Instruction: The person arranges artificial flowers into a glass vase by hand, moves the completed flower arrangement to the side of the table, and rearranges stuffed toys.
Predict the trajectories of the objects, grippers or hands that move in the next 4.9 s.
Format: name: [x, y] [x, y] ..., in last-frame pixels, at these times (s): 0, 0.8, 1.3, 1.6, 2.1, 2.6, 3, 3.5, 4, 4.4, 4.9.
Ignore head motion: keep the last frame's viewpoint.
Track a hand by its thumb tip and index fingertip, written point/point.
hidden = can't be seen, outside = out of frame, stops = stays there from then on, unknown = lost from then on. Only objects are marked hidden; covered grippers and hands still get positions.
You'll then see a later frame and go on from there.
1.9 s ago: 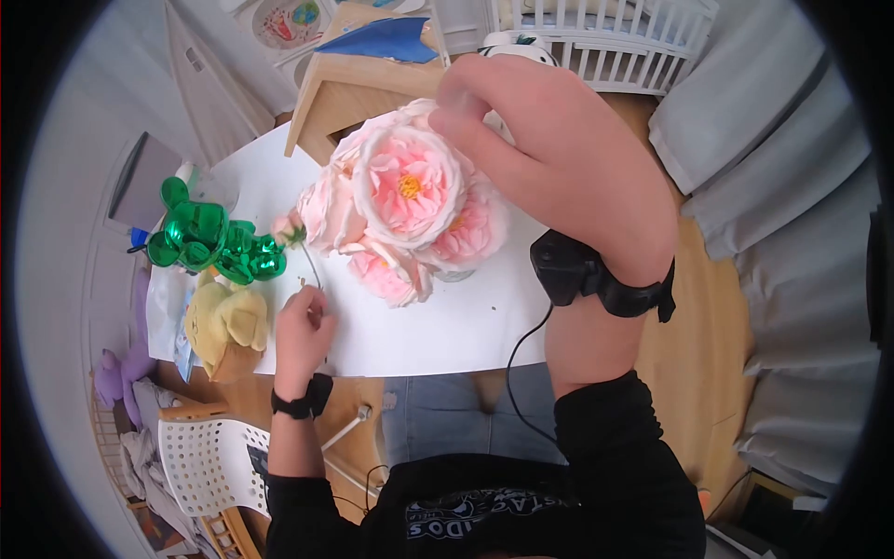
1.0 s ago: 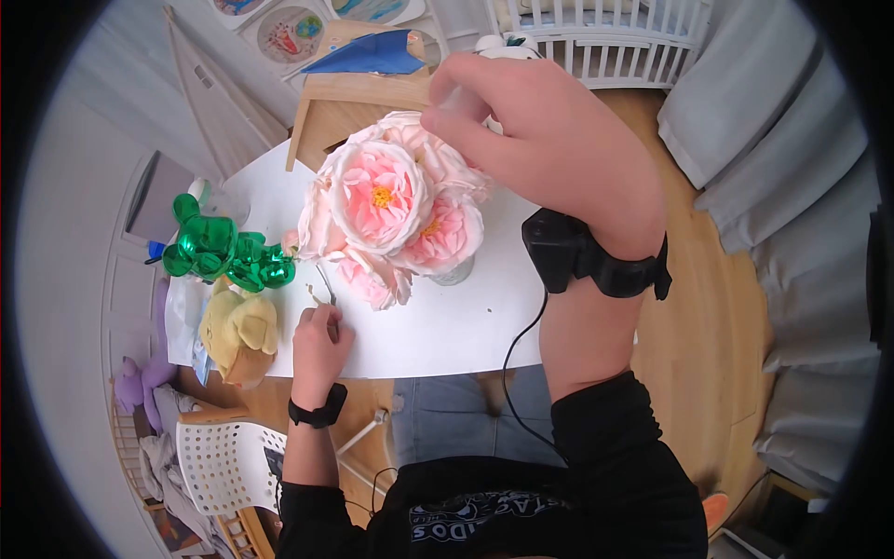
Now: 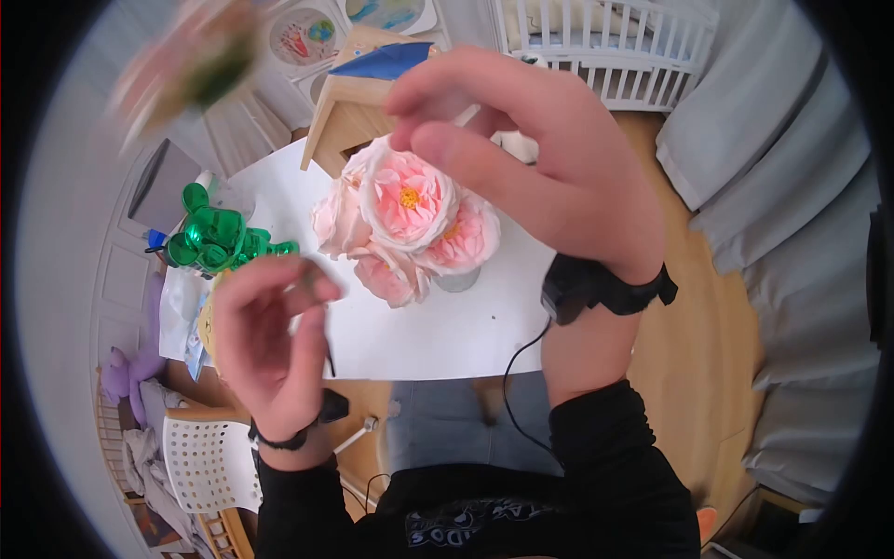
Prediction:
glass vase of pink flowers: [409, 226] [458, 223] [451, 242] [443, 244] [425, 270] [412, 284] [415, 287] [416, 290] [408, 258] [405, 269] [405, 258]
pink artificial rose with peach center: [193, 67] outside outside [633, 22] [445, 143] [444, 185] [344, 179] [360, 196] [410, 193] [361, 219] [403, 198]
left hand: [309, 309]/[283, 265] [438, 224]/[427, 188] [412, 266]/[404, 226] [398, 271]/[396, 214] [396, 274]/[389, 199] [391, 287]/[395, 210] [388, 294]/[395, 210] [386, 292]/[382, 185] [380, 286]/[383, 202] [378, 288]/[383, 198] [375, 285]/[380, 189]
right hand: [427, 144]/[414, 112] outside [436, 75]/[438, 54] [449, 113]/[445, 87] [431, 178]/[416, 137] [449, 227]/[425, 180] [444, 243]/[397, 132] [393, 186]/[410, 164] [440, 188]/[432, 175] [396, 200]/[368, 196] [437, 200]/[421, 178]

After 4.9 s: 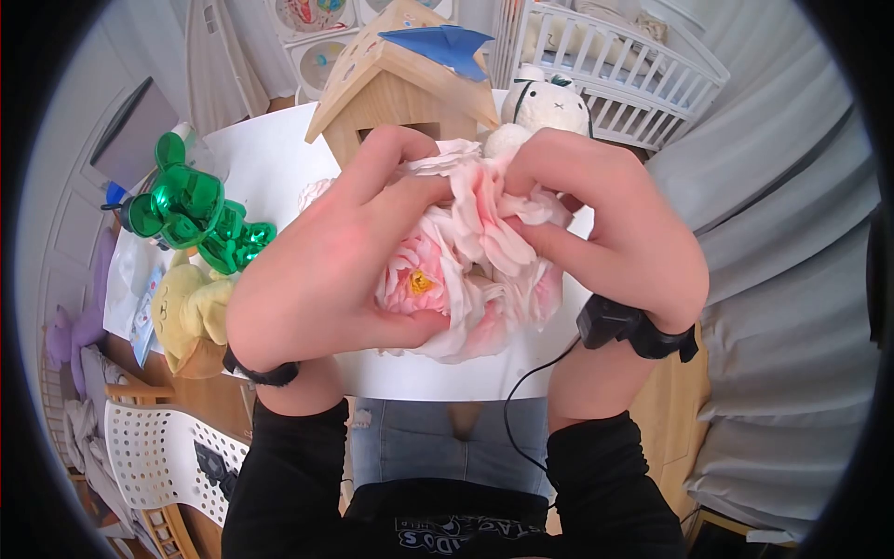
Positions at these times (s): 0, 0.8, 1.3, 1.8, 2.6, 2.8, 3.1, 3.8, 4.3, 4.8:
glass vase of pink flowers: [454, 279] [437, 258] [437, 258] [437, 258] [476, 257] [479, 254] [441, 252] [485, 223] [461, 217] [451, 226]
pink artificial rose with peach center: [489, 217] [510, 211] [510, 211] [510, 211] [524, 213] [525, 226] [414, 242] [455, 215] hidden hidden
pale pink artificial flower with yellow center: [316, 193] [316, 193] [321, 196] [231, 38] [804, 158] [814, 176] [816, 200] [798, 172] [766, 168] [647, 186]
left hand: [423, 311]/[455, 197] [301, 168]/[303, 156] [342, 218]/[342, 218] [238, 146]/[271, 89] [492, 318]/[482, 190] [475, 306]/[516, 226] [420, 269]/[424, 249] [538, 297]/[530, 172] [466, 212]/[454, 142] [444, 221]/[456, 133]
right hand: [523, 227]/[514, 199] [554, 128]/[565, 129] [517, 140]/[525, 137] [563, 126]/[558, 95] [808, 160]/[804, 132] [825, 175]/[831, 160] [826, 196]/[830, 157] [807, 141]/[808, 104] [802, 167]/[804, 95] [674, 157]/[695, 46]

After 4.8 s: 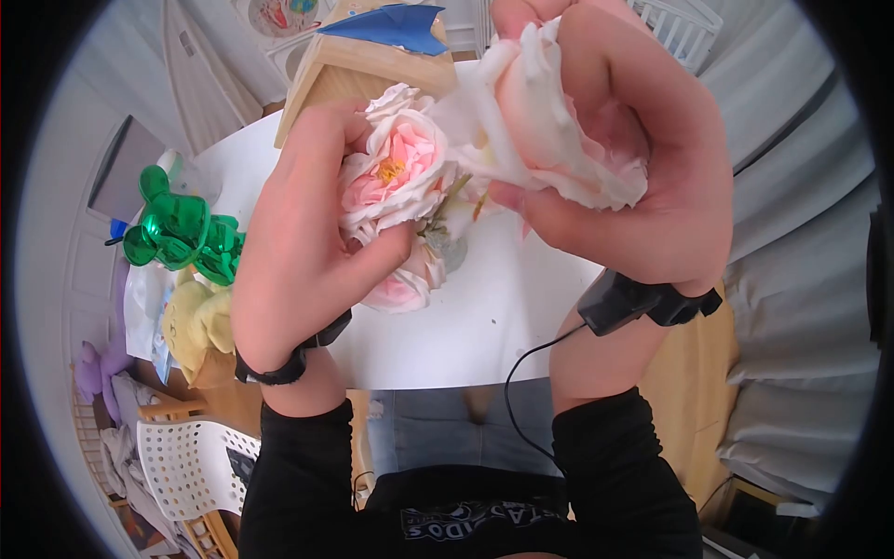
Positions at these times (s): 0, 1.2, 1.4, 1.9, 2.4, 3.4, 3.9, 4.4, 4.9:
glass vase of pink flowers: [412, 210] [393, 211] [393, 212] [395, 205] [398, 204] [403, 184] [406, 180] [387, 185] [389, 188]
pink artificial rose with peach center: hidden hidden hidden hidden hidden [312, 101] [314, 102] [357, 95] [388, 101]
pale pink artificial flower with yellow center: [545, 123] [462, 174] [469, 188] [445, 257] [422, 241] [285, 269] [286, 264] [315, 235] hidden
left hand: [383, 209]/[377, 115] [374, 220]/[363, 122] [370, 220]/[359, 125] [366, 228]/[355, 126] [356, 228]/[362, 120] [274, 234]/[285, 112] [279, 216]/[307, 100] [341, 265]/[333, 222] [312, 219]/[353, 213]
right hand: [586, 73]/outside [451, 219]/[459, 159] [466, 226]/[478, 172] [490, 232]/[488, 189] [451, 217]/[451, 136] [500, 201]/[506, 188] [440, 225]/[429, 200] [432, 237]/[429, 195] [424, 252]/[415, 214]

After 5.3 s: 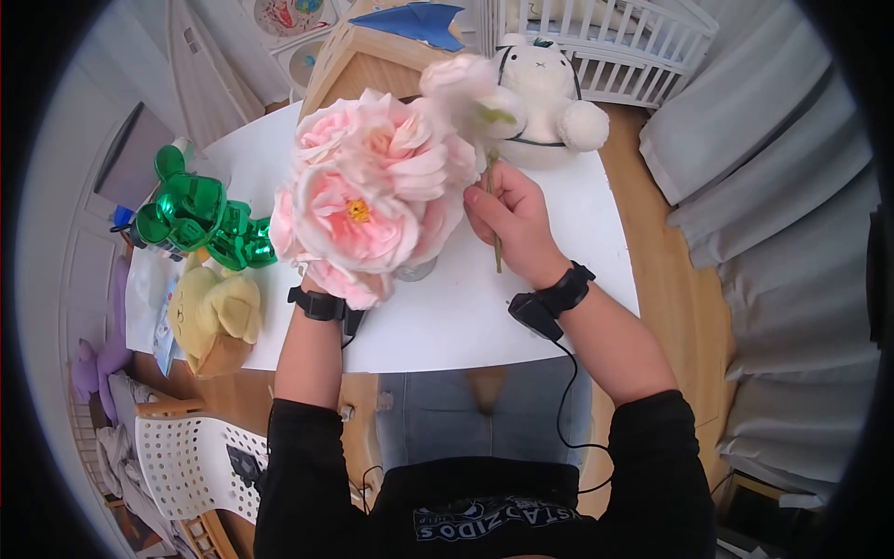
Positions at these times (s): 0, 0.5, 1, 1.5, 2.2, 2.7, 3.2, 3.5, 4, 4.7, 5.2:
glass vase of pink flowers: [377, 203] [374, 202] [392, 190] [401, 213] [404, 219] [407, 217] [410, 219] stops
pink artificial rose with peach center: [401, 145] [385, 169] [402, 151] [339, 223] [344, 226] [354, 223] stops
pale pink artificial rose with leafy stem: [469, 98] [584, 229] [576, 216] [569, 216] [566, 220] hidden hidden hidden hidden hidden [567, 224]
left hand: [320, 200]/[359, 189] [311, 206]/[349, 192] [333, 206]/[372, 191] [324, 221]/[360, 202] [329, 225]/[363, 202] [335, 228]/[364, 201] [338, 230]/[364, 201] [341, 233]/[364, 203] [346, 235]/[365, 204] [353, 240]/[365, 206] [358, 240]/[366, 204]
right hand: [461, 200]/[476, 204] [477, 179]/[469, 168] [470, 187]/[471, 157] [459, 189]/[466, 169] [445, 196]/[454, 171] unknown

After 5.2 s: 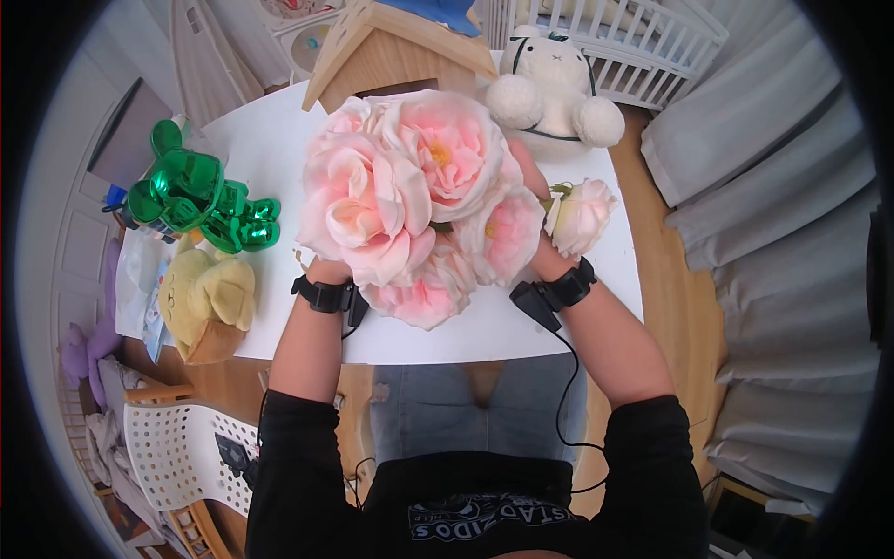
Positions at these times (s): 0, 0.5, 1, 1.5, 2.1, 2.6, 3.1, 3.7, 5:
left hand: [363, 224]/[372, 187] [367, 232]/[370, 194] [374, 231]/[372, 193] [380, 233]/[374, 194] [390, 235]/[378, 197] [393, 232]/[378, 195] unknown
right hand: [464, 189]/[467, 161] [465, 195]/[466, 166] [464, 198]/[466, 168] [468, 202]/[470, 171] [469, 204]/[469, 173] [469, 205]/[468, 174] [473, 207]/[472, 177] [475, 207]/[473, 175] [480, 212]/[477, 180]

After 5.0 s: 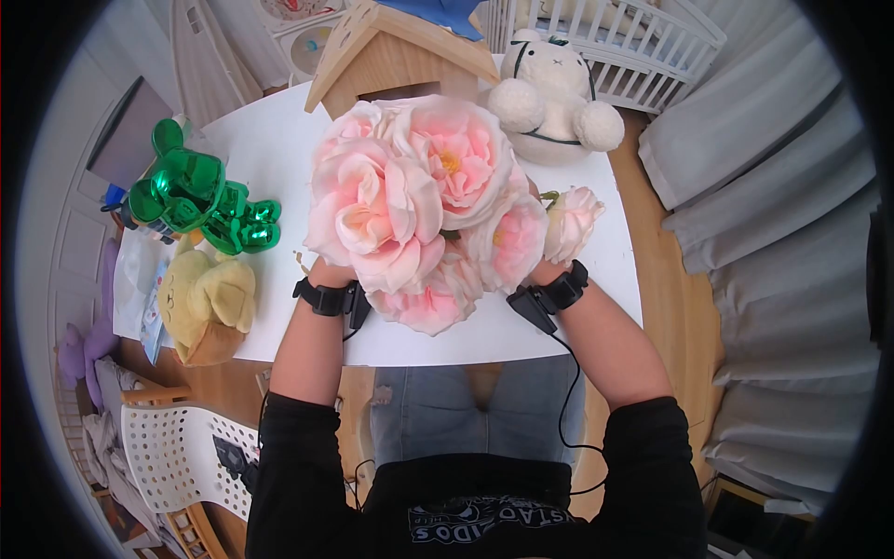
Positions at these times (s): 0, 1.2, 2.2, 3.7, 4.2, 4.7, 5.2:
pink artificial rose with peach center: [374, 217] [375, 217] [372, 216] [390, 212] [390, 212] [390, 212] [398, 208]
pale pink artificial rose with leafy stem: [570, 224] [568, 224] [567, 224] [780, 320] [790, 278] [794, 289] [794, 251]
left hand: [396, 232]/[380, 197] [395, 238]/[380, 197] [401, 245]/[389, 195] [416, 247]/[415, 192] unknown
right hand: [481, 214]/[478, 183] [478, 231]/[475, 203] [478, 232]/[473, 205] [496, 257]/[518, 221] [502, 242]/[519, 208] [507, 243]/[531, 205] [493, 220]/[501, 188]

